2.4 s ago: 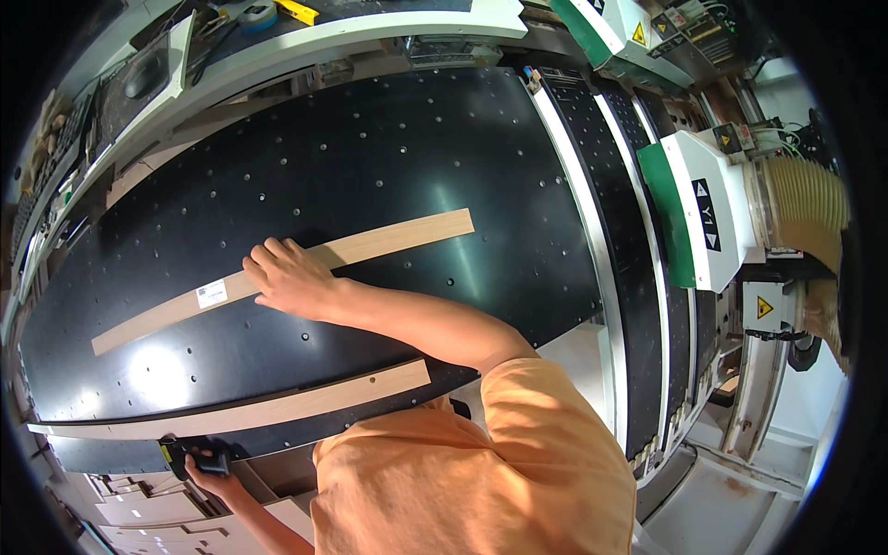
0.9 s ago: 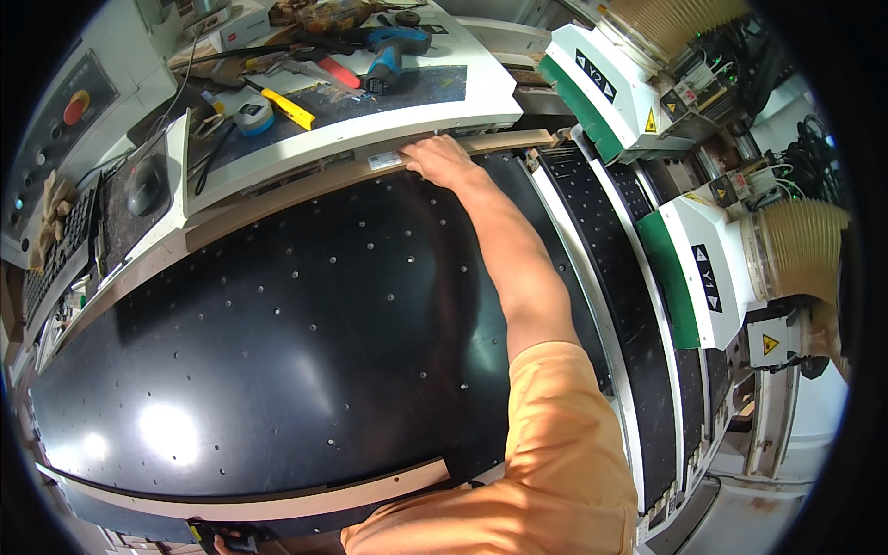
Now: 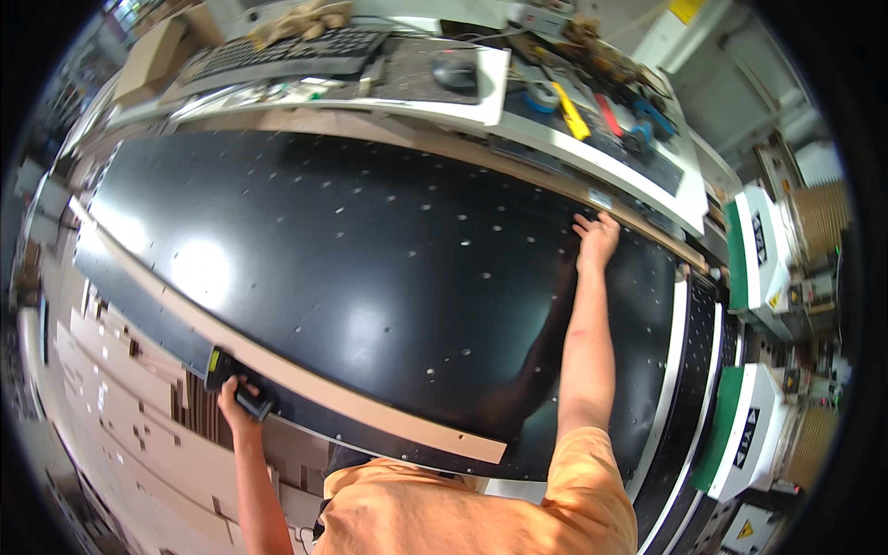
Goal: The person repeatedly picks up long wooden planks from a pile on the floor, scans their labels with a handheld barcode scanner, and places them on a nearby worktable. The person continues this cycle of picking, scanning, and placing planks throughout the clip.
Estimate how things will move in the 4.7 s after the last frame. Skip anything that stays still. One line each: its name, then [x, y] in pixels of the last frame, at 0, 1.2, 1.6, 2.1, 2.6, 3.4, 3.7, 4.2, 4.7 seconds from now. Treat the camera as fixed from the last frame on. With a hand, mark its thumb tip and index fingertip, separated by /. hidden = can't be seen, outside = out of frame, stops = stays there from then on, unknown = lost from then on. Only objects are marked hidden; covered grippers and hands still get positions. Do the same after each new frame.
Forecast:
black handheld barcode scanner: [233, 380] [217, 448] outside outside outside outside hidden outside outside
long narrow wooden plank with drilled holes: [222, 340] [156, 406] [153, 527] outside outside outside outside outside outside
long narrow wooden plank with drilled holes: hidden [142, 458] outside outside outside outside hidden hidden hidden
left hand: [229, 377]/[242, 376] [214, 452]/[224, 439] outside outside outside outside unknown
right hand: [594, 223]/[600, 213] [450, 538]/[445, 517] [398, 546]/[382, 527] outside outside outside outside outside outside

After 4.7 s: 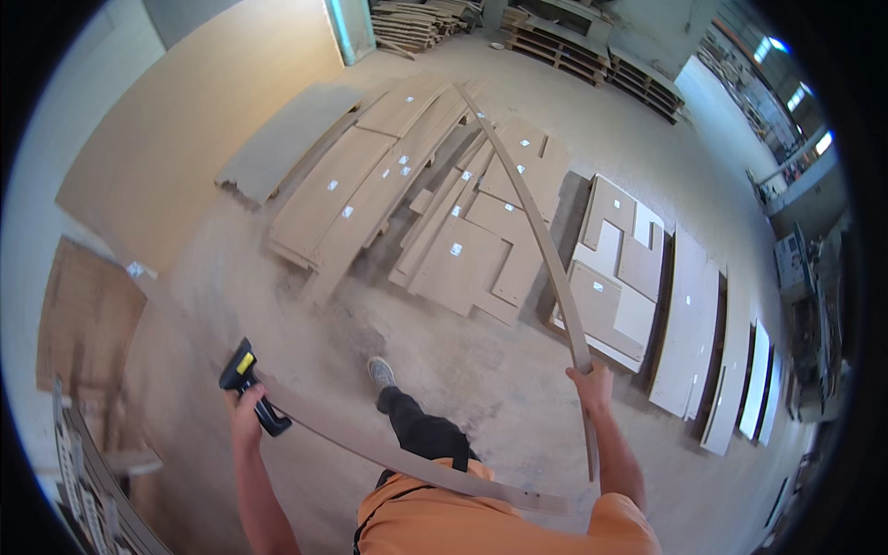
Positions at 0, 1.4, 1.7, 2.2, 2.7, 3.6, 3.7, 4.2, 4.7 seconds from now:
black handheld barcode scanner: [250, 383] [255, 257] [304, 256] [268, 267] [284, 290] outside outside outside outside
long narrow wooden plank with drilled holes: [541, 233] [349, 187] [349, 187] [349, 187] hidden hidden hidden hidden hidden
long narrow wooden plank with drilled holes: [264, 387] [265, 143] [289, 172] [333, 193] [365, 199] hidden hidden hidden hidden
left hand: [256, 388]/[246, 374] [250, 264]/[260, 260] [298, 261]/[301, 264] [260, 275]/[263, 277] [281, 302]/[282, 300] outside/[611, 554] outside outside outside
right hand: [570, 372]/[583, 373] [288, 311]/[296, 314] [231, 389]/[250, 400] [306, 317]/[322, 319] [299, 328]/[303, 327] [405, 525]/[399, 522] [426, 531]/[420, 527] outside outside

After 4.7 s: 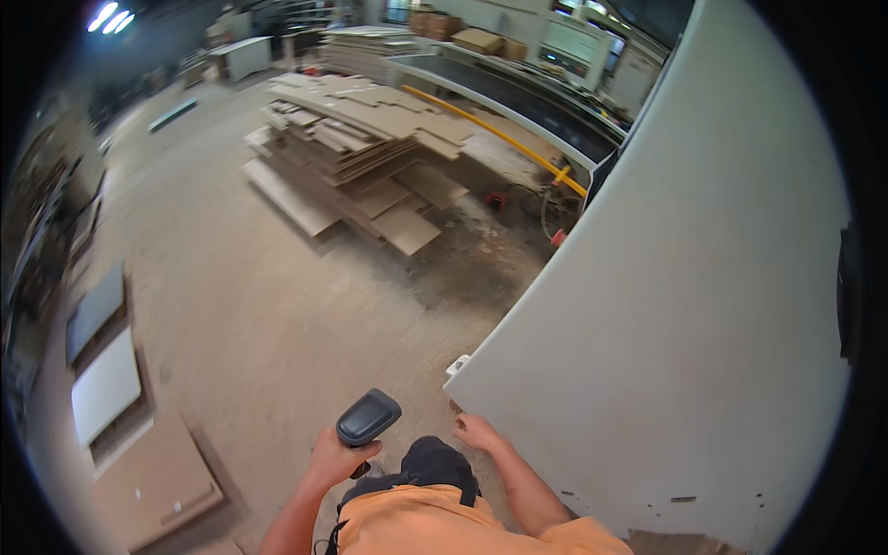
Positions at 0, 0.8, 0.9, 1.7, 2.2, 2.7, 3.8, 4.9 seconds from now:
black handheld barcode scanner: [366, 420] [412, 166] [412, 161] [440, 131] [447, 124] [459, 125] [377, 206] [504, 483]
narrow labeled wooden plank: hidden [383, 65] [383, 65] [388, 74] [440, 64] [476, 77] [372, 191] [300, 536]
left hand: [378, 445]/[367, 442] [415, 173]/[410, 177] [416, 166]/[410, 170] [450, 129]/[446, 133] [457, 124]/[454, 127] [467, 127]/[464, 129] [380, 195]/[373, 202] [500, 495]/[497, 489]
right hand: [454, 431]/[458, 422] [437, 203]/[442, 201] [439, 197]/[444, 194] [408, 125]/[413, 121] [484, 152]/[485, 148] [499, 150]/[502, 146] [435, 180]/[421, 177] [293, 421]/[280, 411]

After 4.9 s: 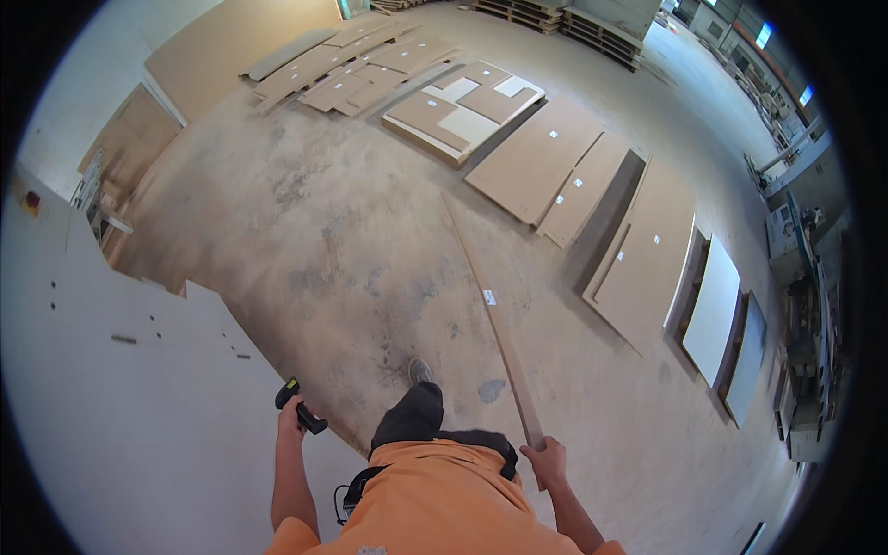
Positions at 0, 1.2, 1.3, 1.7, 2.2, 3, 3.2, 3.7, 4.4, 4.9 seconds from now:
black handheld barcode scanner: [297, 404] [248, 239] [236, 194] [234, 90] [229, 102] [243, 98] [243, 97] [280, 77] [330, 59] [317, 62]
narrow labeled wooden plank: [498, 326] [380, 42] [365, 38] [338, 23] [314, 25] [318, 23] [321, 15] [366, 7] outside outside
left hand: [299, 392]/[303, 396] [254, 233]/[250, 244] [242, 192]/[237, 200] [239, 90]/[233, 96] [230, 103]/[225, 107] [240, 100]/[236, 102] [242, 98]/[239, 101] [278, 78]/[274, 80] [327, 57]/[331, 61] [316, 60]/[320, 64]
right hand: [524, 447]/[540, 450] [391, 98]/[404, 104] [375, 95]/[388, 100] [343, 85]/[354, 90] [316, 92]/[328, 95] [323, 86]/[335, 88] [326, 80]/[339, 83] [362, 67]/[375, 69] [358, 60]/[374, 64] [350, 65]/[366, 70]

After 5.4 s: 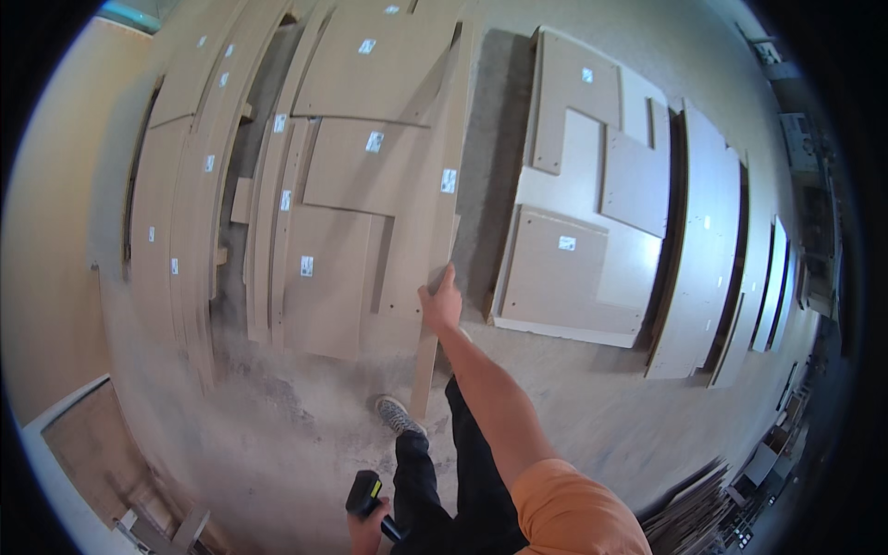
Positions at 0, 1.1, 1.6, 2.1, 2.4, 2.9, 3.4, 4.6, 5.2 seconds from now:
black handheld barcode scanner: [368, 499] outside outside outside outside outside outside outside outside
narrow labeled wooden plank: [444, 215] [591, 498] hidden hidden hidden hidden hidden hidden hidden
left hand: [388, 508]/[377, 492] outside outside outside outside outside outside outside outside
right hand: [425, 286]/[454, 264] [551, 494]/[556, 485] outside [572, 554]/[570, 553] [580, 529]/[576, 528] [648, 553]/[645, 551] outside outside outside

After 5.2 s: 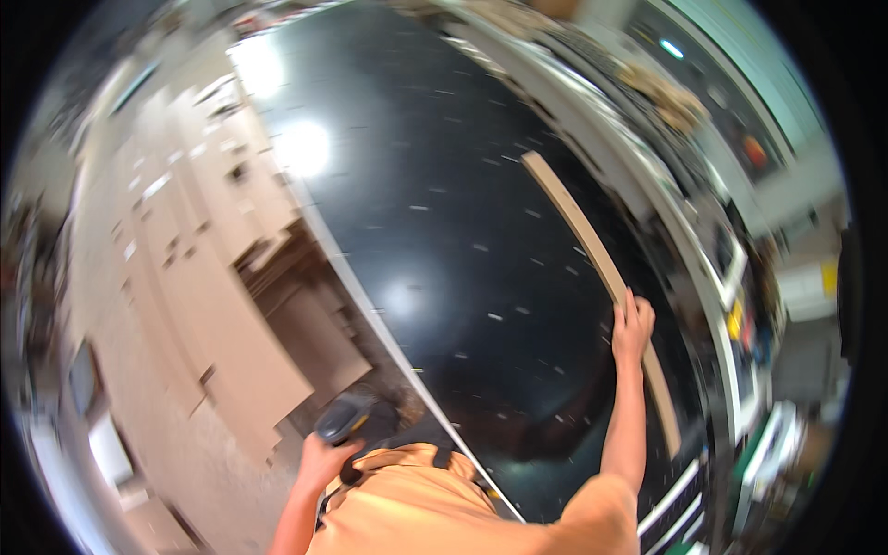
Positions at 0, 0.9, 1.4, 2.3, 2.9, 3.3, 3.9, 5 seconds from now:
black handheld barcode scanner: [343, 419] [211, 382] [165, 250] [174, 253] [170, 256] [183, 279] [224, 382] [394, 471]
short narrow labeled wooden plank: [620, 294] [427, 132] stops
narrow labeled wooden plank: hidden [163, 176] [163, 176] [166, 187] [176, 187] [181, 203] [232, 283] [462, 389]
left hand: [360, 443]/[353, 436] [216, 371]/[217, 378] [168, 243]/[170, 251] [177, 247]/[177, 252] [174, 250]/[177, 258] [187, 274]/[188, 282] [231, 387]/[231, 387] [391, 505]/[388, 490]
right hand: [619, 307]/[629, 291] [204, 240]/[208, 209] [205, 252]/[197, 231] [214, 263]/[204, 242] [214, 274]/[205, 255] [231, 301]/[219, 280] [348, 395]/[329, 361] [516, 445]/[532, 418]

